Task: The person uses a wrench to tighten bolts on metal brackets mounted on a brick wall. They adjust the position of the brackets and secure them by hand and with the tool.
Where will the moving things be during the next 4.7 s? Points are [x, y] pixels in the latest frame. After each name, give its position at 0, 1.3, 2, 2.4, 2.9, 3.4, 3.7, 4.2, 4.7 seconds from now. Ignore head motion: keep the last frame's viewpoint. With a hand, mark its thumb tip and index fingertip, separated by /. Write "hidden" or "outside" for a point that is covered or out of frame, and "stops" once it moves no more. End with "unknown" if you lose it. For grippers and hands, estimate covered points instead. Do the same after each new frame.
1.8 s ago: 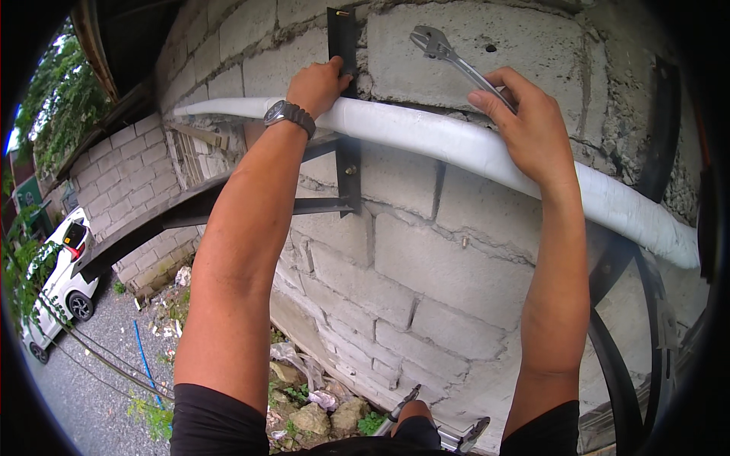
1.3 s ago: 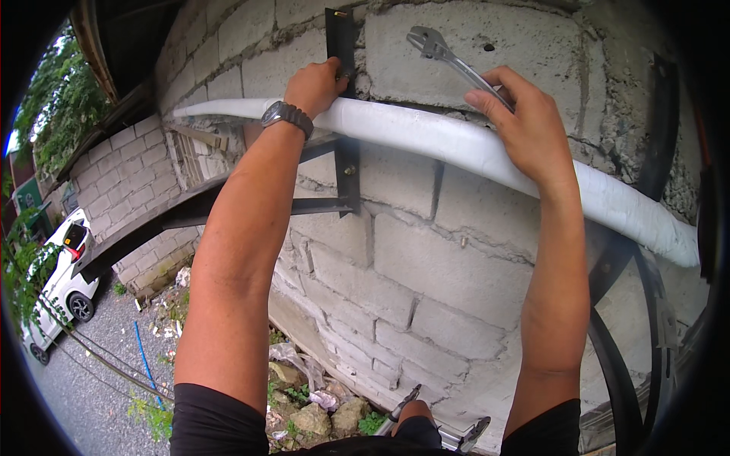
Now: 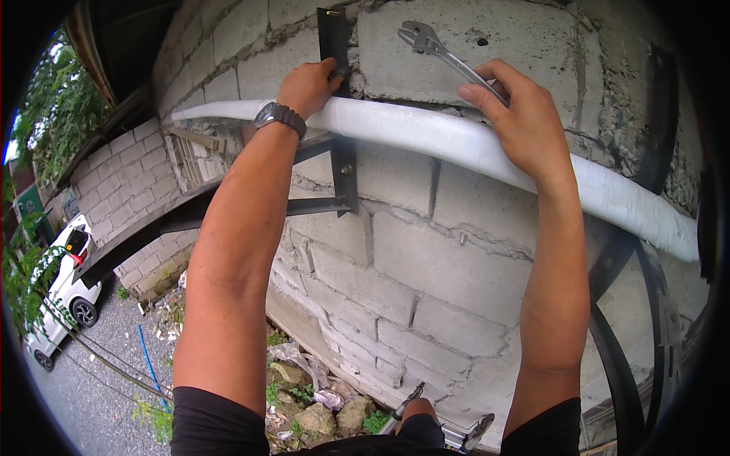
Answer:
small metal nut: [338, 74] [338, 71] [337, 71] [339, 75] [328, 65] [348, 253] hidden hidden hidden
left hand: [340, 78]/[331, 71] [340, 74]/[330, 71] [342, 71]/[336, 64] [339, 82]/[335, 70] [338, 75]/[321, 70] [342, 235]/[352, 232] [359, 191]/[355, 185] [359, 169]/[358, 163] [347, 170]/[344, 169]

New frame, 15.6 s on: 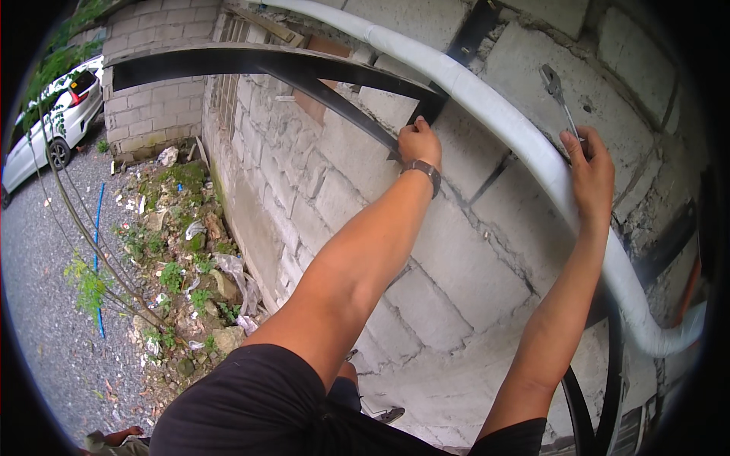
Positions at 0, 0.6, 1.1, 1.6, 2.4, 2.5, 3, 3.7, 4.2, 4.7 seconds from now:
left hand: [418, 116]/[421, 129] [405, 124]/[411, 131] [424, 122]/[424, 128] [421, 121]/[424, 128] [423, 121]/[429, 129] [418, 120]/[422, 127] [407, 138]/[410, 146] [291, 279]/[299, 282] [182, 387]/[185, 387] [157, 412]/[163, 413]

